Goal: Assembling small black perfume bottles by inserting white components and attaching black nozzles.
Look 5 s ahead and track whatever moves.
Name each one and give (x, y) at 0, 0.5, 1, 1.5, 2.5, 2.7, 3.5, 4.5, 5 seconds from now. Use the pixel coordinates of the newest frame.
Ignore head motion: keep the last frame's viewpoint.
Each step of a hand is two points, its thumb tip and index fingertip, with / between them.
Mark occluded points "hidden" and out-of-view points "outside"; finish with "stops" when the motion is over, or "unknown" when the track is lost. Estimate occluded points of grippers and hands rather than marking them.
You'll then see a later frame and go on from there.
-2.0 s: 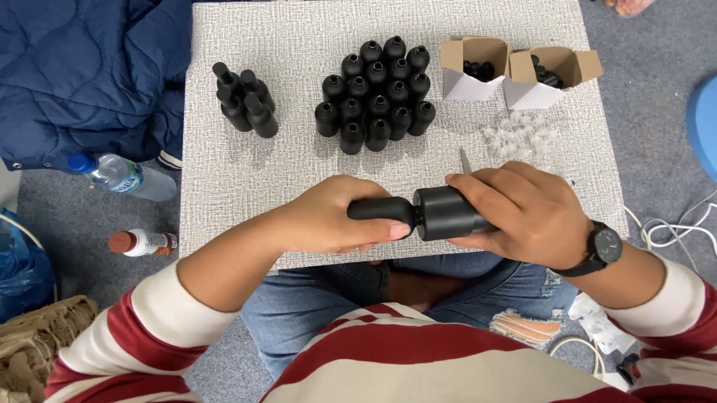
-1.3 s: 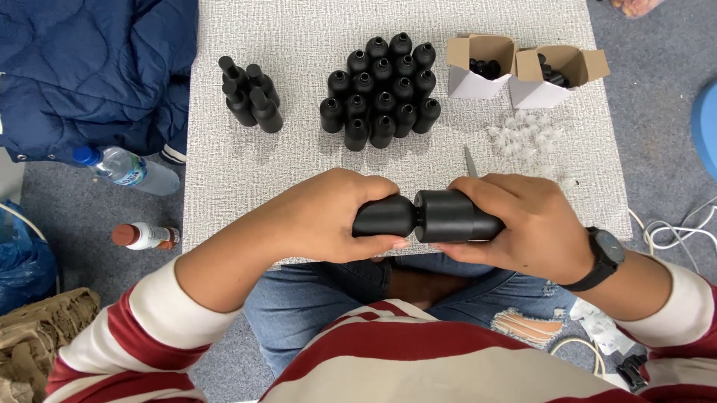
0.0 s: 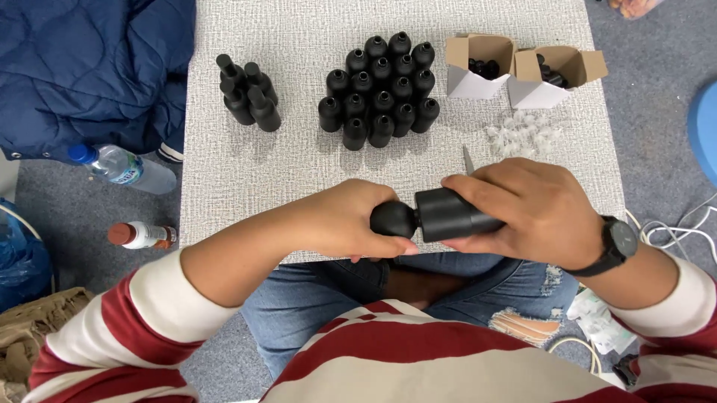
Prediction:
black perfume bottle with white insert: (390, 219) (394, 211) (369, 191) (397, 207) (402, 210) (402, 211) (414, 194) (409, 209) (406, 212)
black cylindrical pressing tool: (454, 214) (449, 209) (457, 170) (430, 163) stops
left hand: (407, 254)/(387, 239) (395, 226)/(383, 201) (385, 220)/(387, 189) (380, 191)/(425, 195) (398, 200)/(403, 192) (397, 197)/(400, 194) (409, 182)/(408, 162) (402, 190)/(402, 179) (400, 188)/(402, 179)
right hand: (452, 235)/(449, 181) (440, 239)/(441, 193) (454, 184)/(471, 156) (422, 185)/(436, 144) (421, 196)/(419, 186) (422, 193)/(425, 184) (404, 215)/(416, 185) (437, 204)/(394, 207) (434, 207)/(394, 210)

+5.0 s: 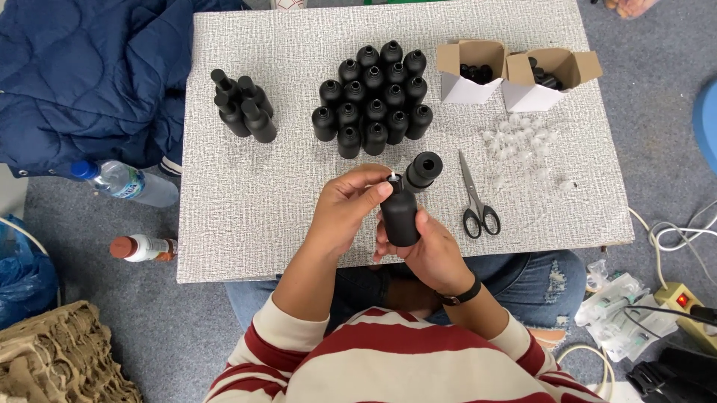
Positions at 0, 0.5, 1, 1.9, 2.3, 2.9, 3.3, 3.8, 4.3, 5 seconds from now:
black perfume bottle with white insert: (399, 213) (396, 211) (397, 218) (389, 216) (389, 207) (365, 190) stops
left hand: (391, 189)/(393, 181) (386, 187)/(386, 185) (390, 191)/(403, 191) (386, 179)/(400, 185) (399, 223)/(398, 187) (380, 202)/(368, 173) (379, 196)/(369, 172) (381, 198)/(369, 177) stops
right hand: (426, 208)/(387, 212) (402, 222)/(389, 206) (423, 213)/(381, 224) (409, 218)/(387, 211) (405, 218)/(390, 195) (397, 206)/(391, 196) (472, 132)/(470, 129) (462, 62)/(459, 65) (464, 53)/(467, 66) (464, 56)/(467, 66)

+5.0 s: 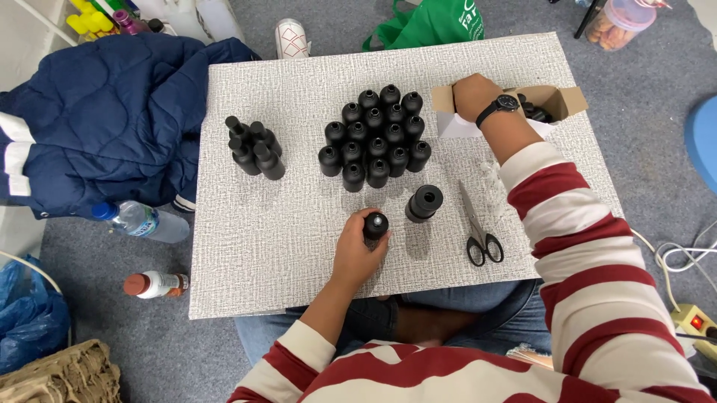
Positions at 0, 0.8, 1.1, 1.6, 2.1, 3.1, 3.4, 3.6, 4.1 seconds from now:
black perfume bottle with white insert: (375, 227) (376, 227) (376, 228) (377, 228) (380, 228) (378, 225) (373, 222) (376, 224) (358, 227)
small black nozzle: hidden hidden hidden hidden hidden (483, 115) (488, 87) hidden hidden
left hand: (390, 234)/(378, 213) (391, 235)/(379, 215) (391, 235)/(379, 214) (393, 236)/(380, 214) (394, 237)/(381, 213) (394, 236)/(378, 212) (387, 231)/(365, 200) (385, 234)/(370, 208) (339, 218)/(358, 205)
right hand: (463, 95)/(467, 104) (467, 94)/(469, 103) (462, 99)/(468, 105) (467, 99)/(467, 104) (476, 102)/(465, 105) (493, 121)/(499, 111) (485, 94)/(492, 78) (479, 97)/(480, 95) (473, 97)/(475, 106)

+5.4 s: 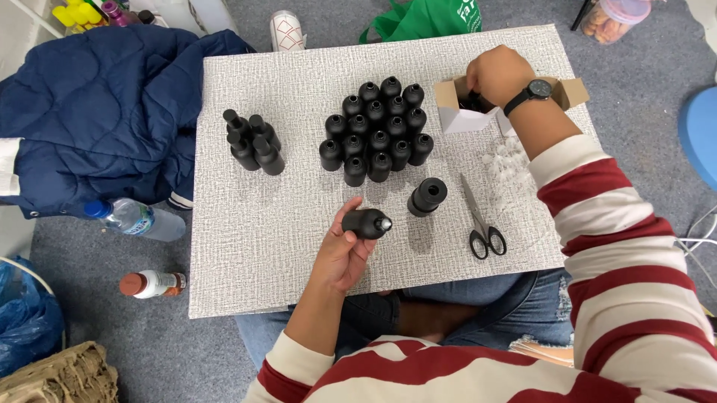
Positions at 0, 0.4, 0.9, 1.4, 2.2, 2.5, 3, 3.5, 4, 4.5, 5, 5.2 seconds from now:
black perfume bottle with white insert: (365, 224) (356, 205) (358, 222) (356, 226) (367, 232) (374, 233) (377, 241) (373, 238) (370, 235) stops
small black nozzle: hidden hidden hidden hidden hidden hidden hidden hidden hidden (476, 76) (471, 76) (467, 96)
left hand: (351, 233)/(357, 199) (339, 212)/(360, 197) (338, 217)/(373, 230) (333, 225)/(372, 226) (368, 248)/(363, 218) (353, 230)/(378, 218) (357, 234)/(383, 230) (353, 232)/(383, 228) (347, 228)/(378, 233) stops
right hand: (481, 83)/(474, 92) (469, 96)/(462, 94) (463, 94)/(458, 94) (468, 96)/(453, 93) (490, 100)/(470, 88) (462, 101)/(460, 97) (461, 95)/(455, 90) (466, 95)/(457, 93) (461, 91)/(455, 80) (476, 64)/(466, 61) (472, 68)/(469, 66) (470, 70)/(470, 69)

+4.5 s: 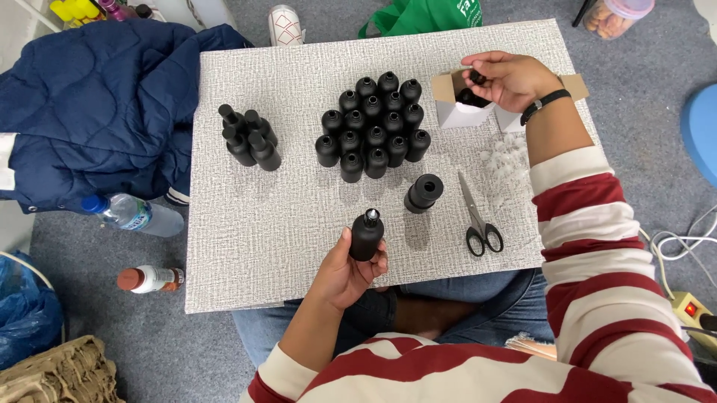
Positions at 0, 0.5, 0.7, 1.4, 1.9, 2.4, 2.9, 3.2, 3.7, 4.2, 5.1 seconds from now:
black perfume bottle with white insert: (365, 236) (365, 236) (366, 236) (365, 218) (369, 220) (372, 220) (374, 222) (377, 226) (394, 175) (387, 212) (370, 225)
small black nozzle: (477, 76) (472, 76) (468, 96) (455, 160) (454, 170) (492, 89) (449, 187) (460, 183) (482, 166) (440, 185) (430, 203)
left hand: (344, 228)/(376, 231) (344, 227)/(376, 231) (345, 227)/(376, 230) (343, 211)/(374, 219) (348, 211)/(376, 220) (356, 216)/(377, 217) (366, 223)/(375, 214) (371, 230)/(383, 217) (415, 191)/(394, 154) (412, 237)/(389, 190) (377, 237)/(371, 207)
right hand: (478, 64)/(467, 61) (473, 68)/(471, 66) (471, 70)/(471, 69) (461, 153)/(459, 151) (461, 172)/(452, 162) (502, 99)/(495, 74) (445, 195)/(442, 184) (462, 180)/(463, 169) (489, 171)/(483, 152) (450, 193)/(446, 172) (444, 210)/(440, 191)

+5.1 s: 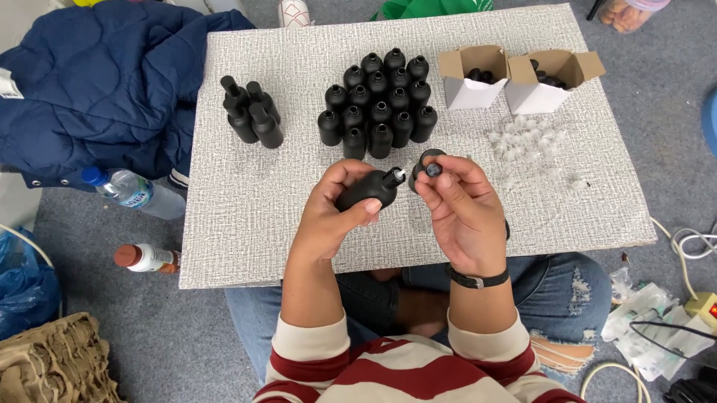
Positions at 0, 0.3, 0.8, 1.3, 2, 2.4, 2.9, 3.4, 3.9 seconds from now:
black perfume bottle with white insert: (370, 191) (370, 188) (370, 180) (376, 189) (325, 159) (346, 168) (373, 185) stops
left hand: (375, 203)/(371, 173) (392, 210)/(375, 166) (371, 189)/(367, 161) (390, 212)/(370, 169) (289, 153)/(341, 164) (313, 158)/(365, 170) (389, 211)/(363, 167) (390, 216)/(367, 168) (391, 209)/(364, 170)

